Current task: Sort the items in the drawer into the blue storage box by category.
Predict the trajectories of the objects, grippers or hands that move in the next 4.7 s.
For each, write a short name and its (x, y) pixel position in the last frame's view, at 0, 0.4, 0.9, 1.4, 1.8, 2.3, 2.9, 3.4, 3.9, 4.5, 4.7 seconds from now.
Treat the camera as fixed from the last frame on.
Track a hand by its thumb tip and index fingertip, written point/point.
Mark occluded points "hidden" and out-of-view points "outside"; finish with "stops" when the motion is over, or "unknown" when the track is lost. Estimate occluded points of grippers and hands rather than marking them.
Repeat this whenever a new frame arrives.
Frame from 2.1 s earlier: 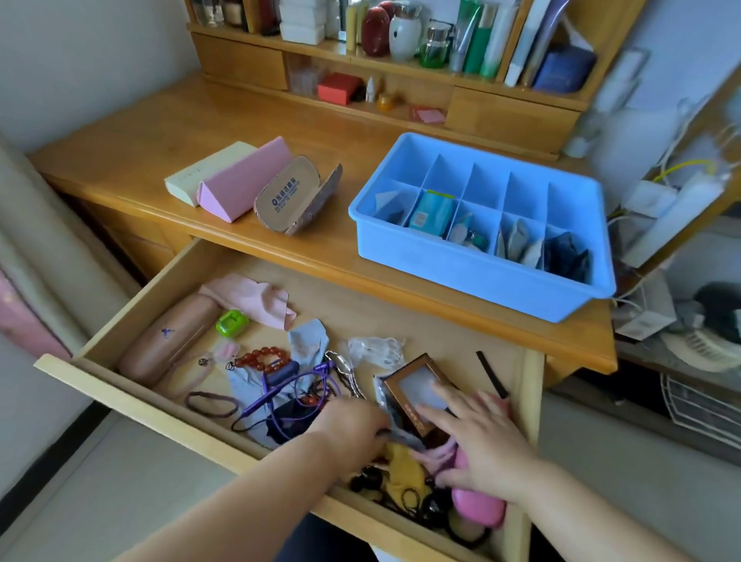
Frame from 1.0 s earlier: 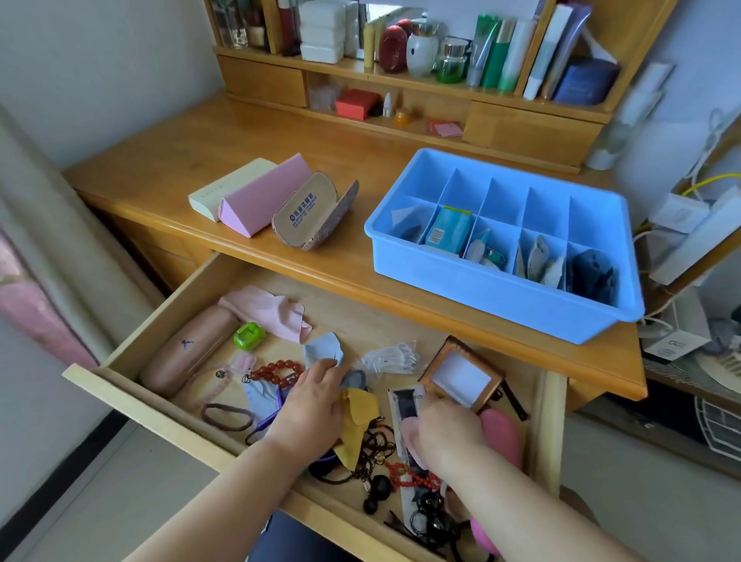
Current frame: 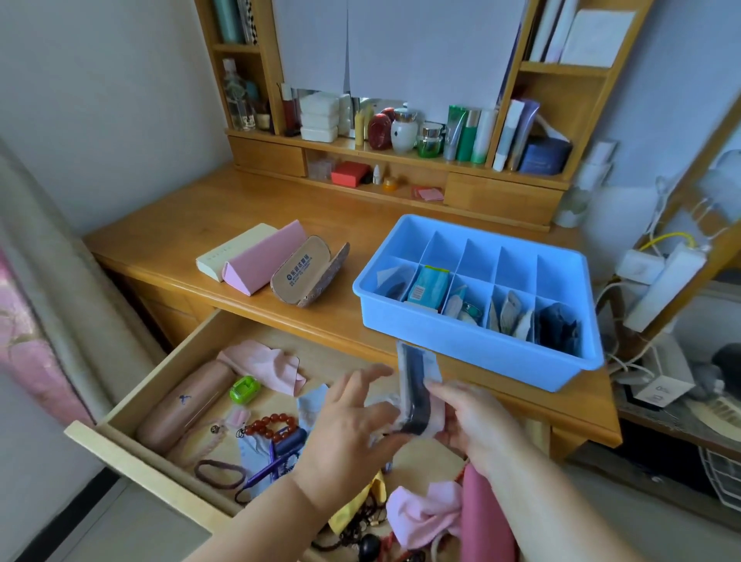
blue divided storage box: (477, 299) (477, 299) (477, 299) (477, 299) (477, 299) (477, 299) (477, 299) (477, 299) (477, 299) (479, 298) (466, 312)
black strap in white sleeve: (417, 390) (381, 369) (393, 243) (394, 280) (386, 291) (383, 279) stops
metal watch band: hidden hidden hidden hidden hidden (344, 428) (395, 279) (386, 277) (377, 284) stops
left hand: (408, 434)/(393, 431) (386, 362)/(381, 371) (311, 409)/(319, 391) (290, 410)/(298, 395) (314, 413)/(326, 405) (352, 422)/(353, 416) (342, 372)/(348, 361) (325, 427)/(335, 420) (318, 422)/(328, 418) (344, 294)/(348, 287) (365, 289)/(348, 275)
right hand: (418, 383)/(417, 391) (403, 350)/(393, 364) (410, 233)/(416, 225) (405, 273)/(410, 259) (382, 273)/(390, 257) (370, 402)/(364, 399) (405, 287)/(390, 301) (388, 264)/(407, 278) (418, 254)/(417, 270) (449, 325)/(465, 343) (507, 318)/(514, 350)

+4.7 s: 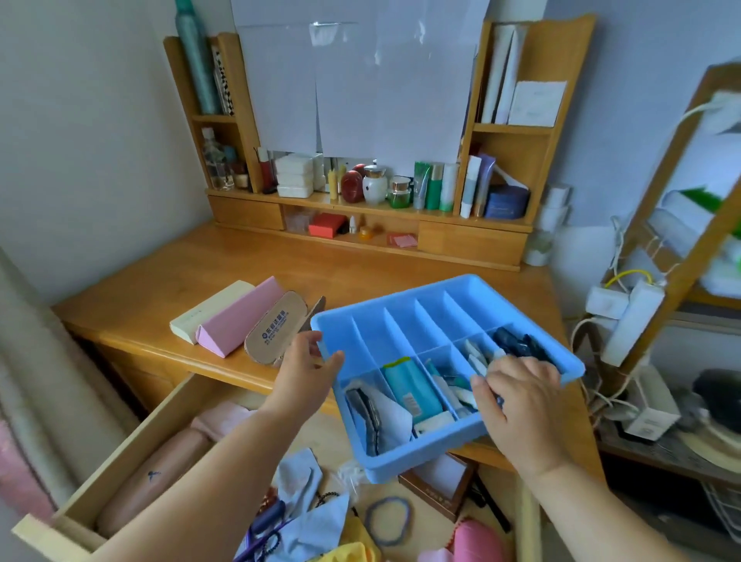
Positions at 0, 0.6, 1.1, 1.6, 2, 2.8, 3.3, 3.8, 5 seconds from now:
blue divided storage box: (440, 365) (436, 358) (457, 365) (454, 354) (454, 362) (472, 350) (471, 333) (482, 344) (482, 344)
brown box with window lid: (440, 481) (440, 481) (440, 481) (440, 481) (440, 481) (440, 481) (440, 481) (435, 475) (362, 489)
left hand: (339, 347)/(322, 333) (332, 338)/(338, 336) (382, 404)/(377, 405) (386, 334)/(388, 353) (384, 349)/(393, 361) (454, 383)/(463, 390) (408, 348)/(412, 360) (290, 534)/(293, 539) (370, 527)/(366, 477)
right hand: (478, 372)/(490, 403) (489, 382)/(506, 367) (517, 344)/(506, 324) (511, 368)/(505, 362) (522, 378)/(523, 401) (518, 431)/(521, 416) (530, 395)/(535, 392) (430, 520)/(439, 457) (350, 557)/(364, 448)

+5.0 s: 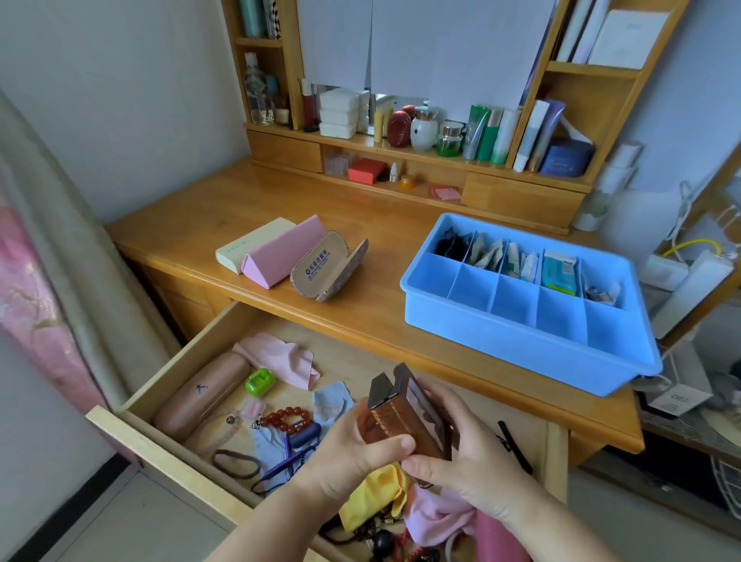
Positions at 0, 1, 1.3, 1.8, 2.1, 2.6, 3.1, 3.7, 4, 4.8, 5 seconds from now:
brown box with window lid: (408, 415) (377, 346) (368, 288) (391, 255) (389, 263) stops
bright pink rounded glasses case: (498, 542) (498, 542) (498, 542) (498, 542) (501, 537) (491, 545) (278, 311) (274, 221) (270, 226) stops
yellow cloth: (375, 495) (375, 495) (375, 495) (375, 495) (375, 495) (375, 495) (375, 495) (375, 495) (367, 492) (415, 434) (475, 462)
light blue cloth: (348, 452) (348, 452) (348, 452) (348, 452) (348, 452) (348, 452) (348, 452) (348, 452) (348, 452) (363, 461) (370, 452)
left hand: (418, 446)/(408, 406) (342, 371)/(343, 377) (351, 317)/(355, 327) (371, 275)/(367, 285) (348, 403)/(356, 402) (394, 456)/(402, 446) (268, 318)/(266, 311) (247, 219)/(242, 217) (241, 273)/(241, 260) (356, 443)/(359, 418) (356, 435)/(357, 435)
right hand: (400, 468)/(412, 379) (440, 348)/(441, 283) (460, 348)/(474, 314) (462, 353)/(470, 315) (499, 480)/(470, 466) (521, 539)/(501, 493) (403, 362)/(400, 348) (392, 363)/(388, 340) (380, 472)/(367, 447) (419, 417)/(407, 414) (474, 432)/(453, 407)

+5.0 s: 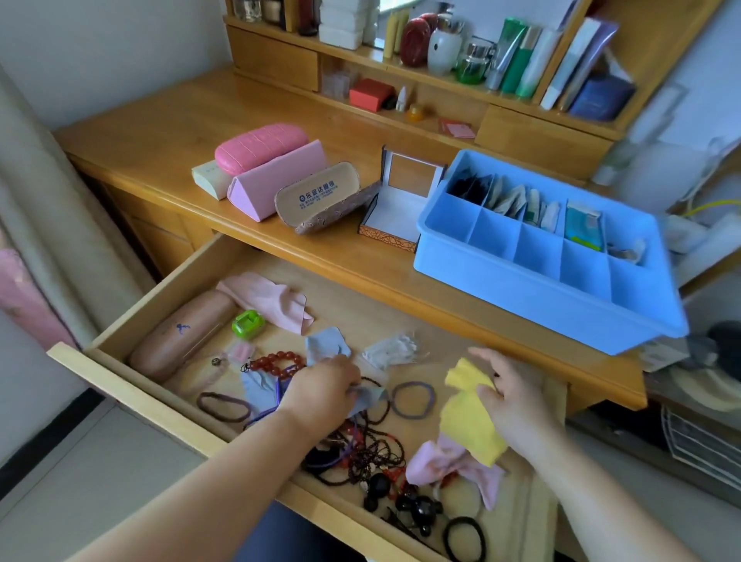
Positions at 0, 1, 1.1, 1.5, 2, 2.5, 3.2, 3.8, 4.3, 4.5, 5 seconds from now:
yellow cloth: (472, 411) (407, 386) (402, 389) (389, 386) (377, 382) (358, 387) (377, 365) (388, 364) (380, 121) (362, 127) (365, 155)
pink cloth: (454, 466) (437, 367) (432, 369) (420, 358) (412, 365) (378, 339) (409, 324) (394, 287) (371, 128) (391, 153) (388, 180)
pale pink cloth: (267, 300) (267, 300) (267, 300) (267, 300) (267, 300) (267, 300) (265, 289) (368, 324) (353, 110) (326, 131) (329, 174)
light blue cloth: (364, 397) (425, 416) (423, 417) (400, 416) (393, 420) (379, 407) (389, 383) (380, 292) (357, 140) (372, 173) (378, 192)
light blue cloth: (326, 345) (334, 351) (333, 350) (406, 382) (401, 388) (366, 365) (393, 336) (371, 286) (345, 139) (365, 142) (349, 164)
light blue cloth: (261, 392) (261, 392) (261, 392) (261, 392) (276, 398) (331, 379) (357, 357) (362, 282) (371, 260) (375, 252) (384, 232)
left hand: (354, 383)/(355, 382) (335, 340)/(328, 326) (324, 350)/(318, 343) (380, 374)/(388, 380) (265, 355)/(257, 365) (306, 306)/(314, 316) (292, 316)/(282, 294) (371, 348)/(374, 332) (373, 156)/(367, 121) (369, 190)/(378, 158) (257, 267)/(275, 264)
right hand: (479, 385)/(459, 359) (426, 374)/(426, 365) (421, 376)/(418, 358) (398, 365)/(394, 333) (391, 373)/(384, 340) (349, 359)/(343, 332) (376, 334)/(380, 304) (362, 294)/(357, 281) (402, 230)/(393, 219) (412, 287)/(406, 280) (389, 312)/(375, 316)

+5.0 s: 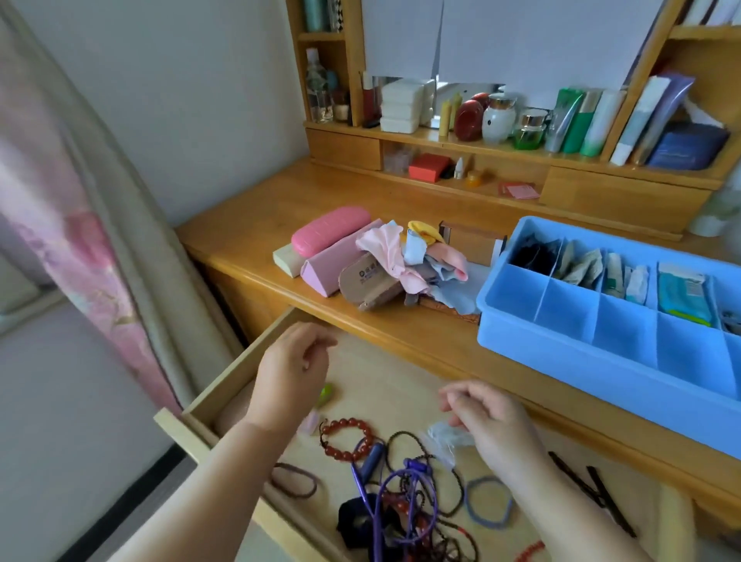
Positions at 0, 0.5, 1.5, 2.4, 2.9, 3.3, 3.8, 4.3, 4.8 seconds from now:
tan closed glasses case: (235, 411) (264, 392) (295, 218) (351, 227) stops
purple neckband earphones: (396, 498) (396, 498) (396, 498) (396, 498) (472, 556) outside outside (640, 486) (445, 539)
left hand: (320, 347)/(336, 346) (276, 405)/(256, 379) (287, 249)/(275, 220) (365, 454)/(353, 458) (417, 483)/(425, 478) (549, 349)/(584, 363) (574, 193)/(611, 186) (419, 190)/(465, 216) (284, 299)/(301, 306)
right hand: (449, 396)/(434, 401) (379, 485)/(372, 485) (415, 360)/(409, 351) (464, 544)/(448, 514) (494, 534)/(486, 530) (535, 424)/(532, 390) (514, 506)/(515, 462) (548, 556)/outside (685, 525)/outside

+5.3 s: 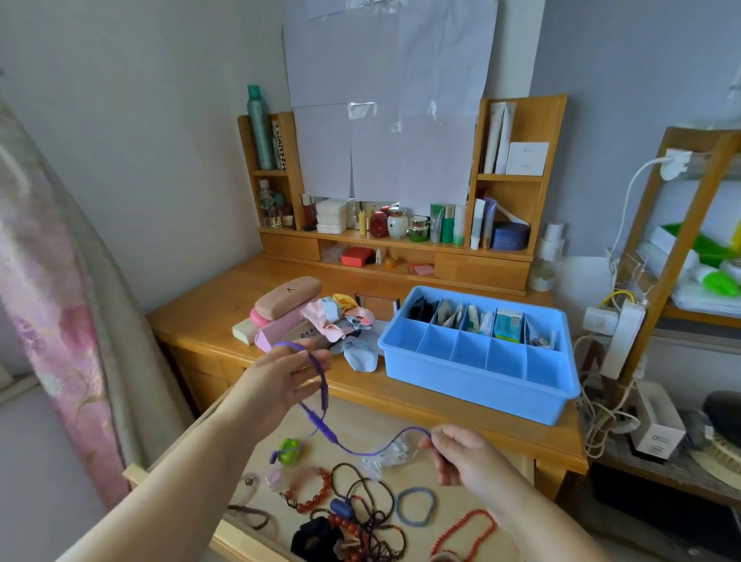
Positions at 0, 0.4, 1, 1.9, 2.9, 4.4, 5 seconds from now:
purple neckband earphones: (325, 423) (369, 357) (348, 356) (351, 466) (387, 461) (405, 473) (401, 426)
left hand: (305, 356)/(316, 346) (352, 259)/(372, 246) (324, 255)/(335, 250) (419, 488)/(432, 466) (401, 459)/(404, 462) (412, 396)/(439, 398) (399, 406)/(393, 414)
right hand: (434, 434)/(425, 456) (455, 415)/(444, 441) (374, 416)/(342, 449) (414, 481)/(388, 469) (423, 474)/(410, 455) (396, 416)/(394, 413) (427, 410)/(420, 424)

